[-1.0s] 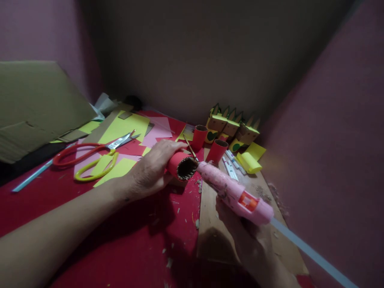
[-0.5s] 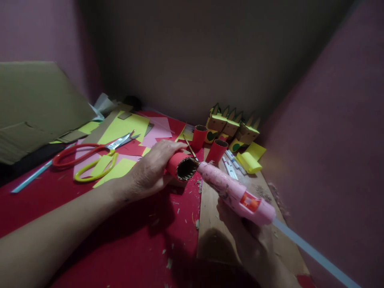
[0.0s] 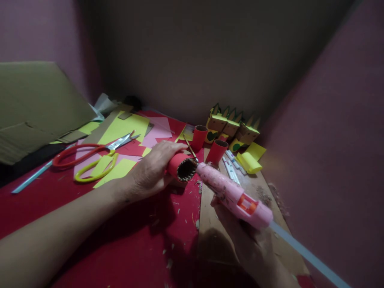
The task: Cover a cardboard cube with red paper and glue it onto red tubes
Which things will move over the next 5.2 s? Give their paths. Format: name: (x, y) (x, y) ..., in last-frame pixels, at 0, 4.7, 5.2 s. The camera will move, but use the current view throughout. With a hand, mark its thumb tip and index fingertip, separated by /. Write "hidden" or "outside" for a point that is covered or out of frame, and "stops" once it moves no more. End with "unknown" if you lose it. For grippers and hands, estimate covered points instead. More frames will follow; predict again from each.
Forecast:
red paper-covered tube: (182, 167) (175, 154) (218, 196)
pink hot glue gun: (235, 198) (259, 194) (263, 208)
left hand: (185, 172)/(188, 150) (185, 169)/(182, 152) (223, 219)/(219, 199)
right hand: (216, 201)/(206, 175) (244, 200)/(242, 170) (272, 223)/(264, 201)

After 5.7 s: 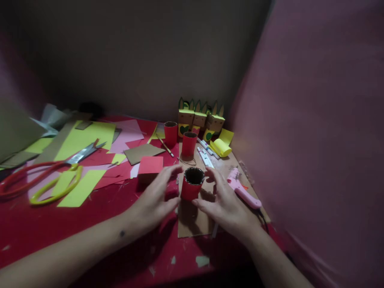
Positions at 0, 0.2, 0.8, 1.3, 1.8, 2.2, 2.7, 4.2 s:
red paper-covered tube: (193, 184) (192, 184) (193, 184) (191, 184) (196, 190) (196, 193) (196, 193) (197, 188)
cardboard cube with red paper: (150, 171) (150, 171) (153, 159) (201, 160) (204, 164) (204, 165) (200, 168) (199, 167)
left hand: (181, 192)/(185, 167) (146, 172)/(151, 145) (144, 164)/(151, 141) (194, 171)/(194, 142) (200, 172)/(196, 146) (198, 174)/(197, 141) (198, 179)/(198, 147) (195, 183)/(194, 149)
right hand: (193, 201)/(200, 170) (187, 203)/(193, 168) (185, 197)/(184, 176) (180, 195)/(184, 169) (192, 195)/(191, 161) (206, 182)/(207, 143) (203, 182)/(204, 147) (187, 194)/(190, 170)

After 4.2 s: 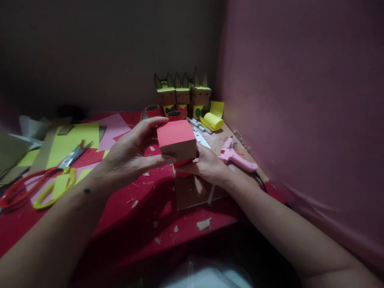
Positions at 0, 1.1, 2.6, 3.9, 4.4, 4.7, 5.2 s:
red paper-covered tube: (184, 163) (183, 163) (183, 169) (179, 165) (171, 162) (170, 164) (166, 159)
cardboard cube with red paper: (177, 141) (177, 141) (178, 141) (182, 135) (173, 139) (171, 139) (186, 119)
left hand: (177, 157)/(170, 123) (177, 156)/(171, 125) (170, 171)/(163, 121) (181, 167)/(176, 135) (190, 169)/(189, 143) (192, 171)/(190, 145) (181, 182)/(184, 142)
right hand: (175, 171)/(176, 148) (171, 171)/(170, 145) (195, 159)/(190, 140) (182, 148)/(186, 96) (175, 157)/(157, 129) (175, 157)/(157, 132) (178, 130)/(178, 107)

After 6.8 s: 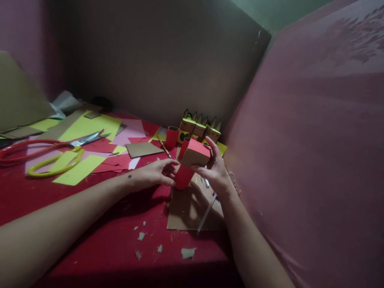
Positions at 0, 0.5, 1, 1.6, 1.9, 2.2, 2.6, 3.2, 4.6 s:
red paper-covered tube: (184, 175) (185, 179) (185, 180) (187, 180) (187, 181) (190, 180) (188, 178) (172, 176) (187, 175)
cardboard cube with red paper: (196, 154) (198, 157) (198, 159) (201, 164) (203, 166) (207, 163) (188, 157) (159, 157) (204, 156)
left hand: (179, 186)/(182, 169) (184, 186)/(185, 171) (178, 187)/(184, 172) (177, 145)/(175, 144) unknown
right hand: (189, 169)/(202, 137) (186, 174)/(201, 138) (184, 180)/(189, 168) unknown

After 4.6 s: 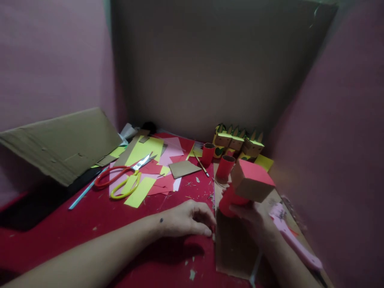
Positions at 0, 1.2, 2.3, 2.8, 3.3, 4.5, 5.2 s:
red paper-covered tube: (233, 201) (232, 201) hidden hidden (230, 203) (226, 206) (213, 207)
cardboard cube with red paper: (252, 180) (248, 183) hidden hidden (250, 187) (244, 191) (231, 185)
red paper-covered tube: (224, 168) (224, 168) (224, 168) (224, 168) (226, 166) (200, 179) (179, 188)
left hand: (214, 240)/(216, 230) (216, 231)/(214, 235) (211, 234)/(218, 243) (209, 234)/(216, 239) (225, 168)/(222, 157) (203, 190)/(207, 176) (178, 202)/(182, 191)

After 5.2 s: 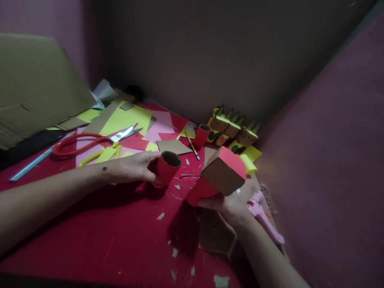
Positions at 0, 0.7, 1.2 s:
red paper-covered tube: (202, 191) (180, 184) (185, 188)
cardboard cube with red paper: (224, 171) (198, 167) (205, 169)
left hand: (163, 183)/(168, 172) (169, 184)/(171, 167) (166, 193)/(175, 174)
right hand: (194, 207)/(203, 177) (172, 194)/(175, 178) (178, 195)/(183, 176)

